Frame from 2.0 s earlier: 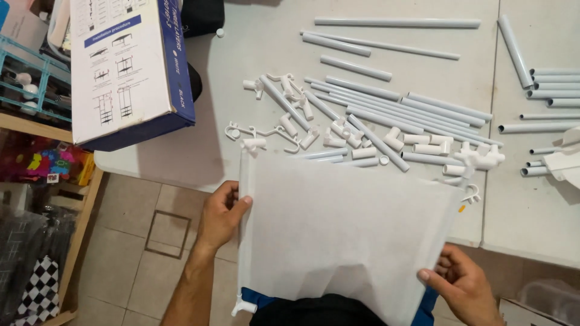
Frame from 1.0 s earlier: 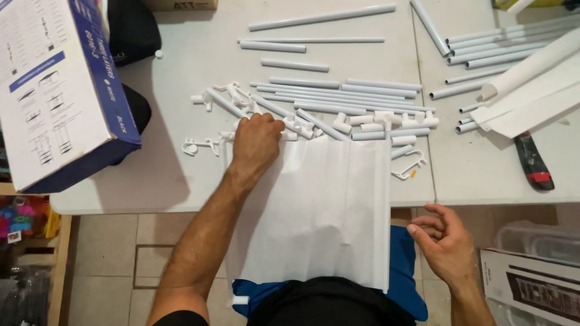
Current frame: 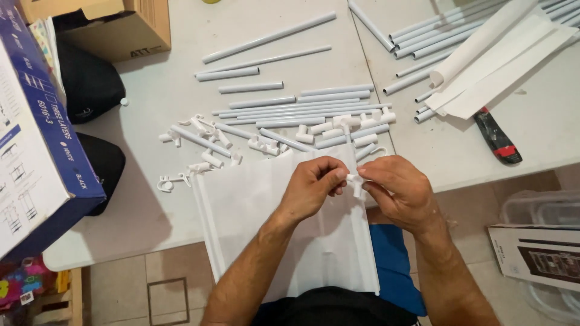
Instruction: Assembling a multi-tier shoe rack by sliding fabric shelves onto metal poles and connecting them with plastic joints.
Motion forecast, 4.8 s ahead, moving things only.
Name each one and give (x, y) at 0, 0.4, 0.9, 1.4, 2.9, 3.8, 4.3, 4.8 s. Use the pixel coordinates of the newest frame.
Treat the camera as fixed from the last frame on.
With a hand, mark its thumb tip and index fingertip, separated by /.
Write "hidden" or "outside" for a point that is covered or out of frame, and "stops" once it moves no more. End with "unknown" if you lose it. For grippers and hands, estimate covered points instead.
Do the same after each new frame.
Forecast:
white fabric shelf with side poles: (285, 226) (284, 227) (285, 222) (286, 218) (276, 181) (256, 139) (261, 137) (264, 145)
white plastic corner connector: (355, 184) (375, 118) (353, 113) (386, 96) (395, 212) (360, 158) (367, 176) (369, 190)
left hand: (344, 171)/(348, 174) (361, 140)/(345, 144) (357, 140)/(349, 146) (344, 124)/(326, 141) (185, 243)/(189, 235) (333, 144)/(352, 132) (339, 135)/(339, 139) (340, 130)/(339, 136)
right hand: (359, 180)/(356, 172) (379, 118)/(382, 103) (359, 110)/(350, 100) (389, 104)/(394, 79) (381, 206)/(379, 192) (348, 163)/(348, 140) (349, 172)/(354, 175) (353, 182)/(352, 189)

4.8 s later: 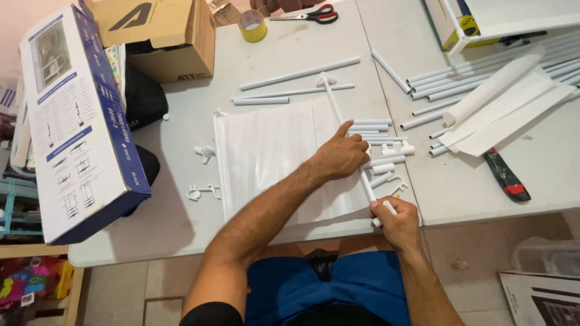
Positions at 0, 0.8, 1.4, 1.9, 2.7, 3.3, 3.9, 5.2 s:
white fabric shelf with side poles: (288, 163) (288, 163) (288, 165) (288, 168) (288, 167) (285, 160) (287, 155) (289, 148)
white plastic corner connector: (385, 211) (382, 214) (379, 216) (380, 212) (388, 209) (411, 215) (428, 185) (406, 152)
left hand: (360, 155)/(358, 160) (356, 149)/(351, 156) (354, 143)/(344, 153) (359, 205)/(373, 196) (368, 194)/(368, 191) (375, 198)/(375, 198) (394, 156)/(390, 150) (395, 147)/(392, 144)
right hand: (371, 202)/(369, 209) (368, 207)/(366, 212) (367, 207)/(362, 215) (370, 202)/(370, 209) (377, 203)/(381, 195) (396, 213)/(400, 206) (411, 181)/(416, 183) (402, 150)/(401, 149)

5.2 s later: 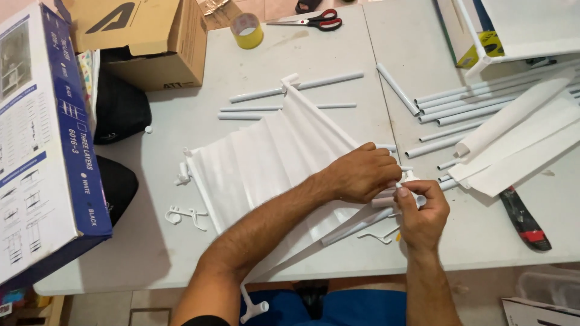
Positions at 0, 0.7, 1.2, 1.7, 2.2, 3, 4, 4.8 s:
white fabric shelf with side poles: (276, 177) (280, 177) (281, 181) (279, 184) (280, 180) (277, 177) (300, 197) (324, 185)
white plastic corner connector: (410, 190) (412, 194) (415, 193) (413, 199) (414, 200) (402, 203) (423, 244) (445, 244)
left hand: (397, 184)/(393, 179) (403, 183)/(392, 180) (401, 181)/(397, 182) (402, 187)/(394, 185) (390, 182)/(376, 181) (385, 186)/(369, 185) (249, 285)/(243, 301) (252, 267)/(238, 220)
right hand: (405, 187)/(404, 186) (419, 197)/(416, 193) (424, 197)/(423, 195) (416, 195)/(419, 193) (418, 210)/(411, 198) (403, 207)/(400, 204) (428, 236)/(415, 242) (424, 237)/(438, 234)

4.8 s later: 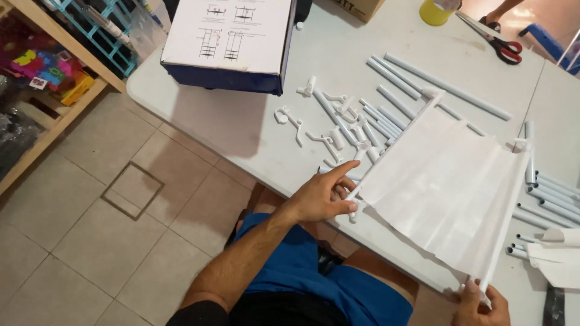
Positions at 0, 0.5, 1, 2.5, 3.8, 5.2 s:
white fabric shelf with side poles: (440, 186) (442, 179) (445, 172) (437, 170) (446, 179) (441, 181)
white plastic corner connector: (480, 295) (475, 294) (475, 294) (475, 294) (470, 289) (467, 292)
long thin metal pole: (435, 102) (435, 102) (435, 102) hidden (510, 276) (514, 301)
left hand: (354, 206)/(357, 162) (341, 189)/(343, 178) (342, 182)/(344, 177) (342, 214)/(335, 186) (330, 198)/(340, 174) (334, 181)/(339, 166)
right hand: (475, 279)/(481, 285) outside outside outside/(576, 238) (478, 294)/(490, 281) (499, 294)/(498, 288)

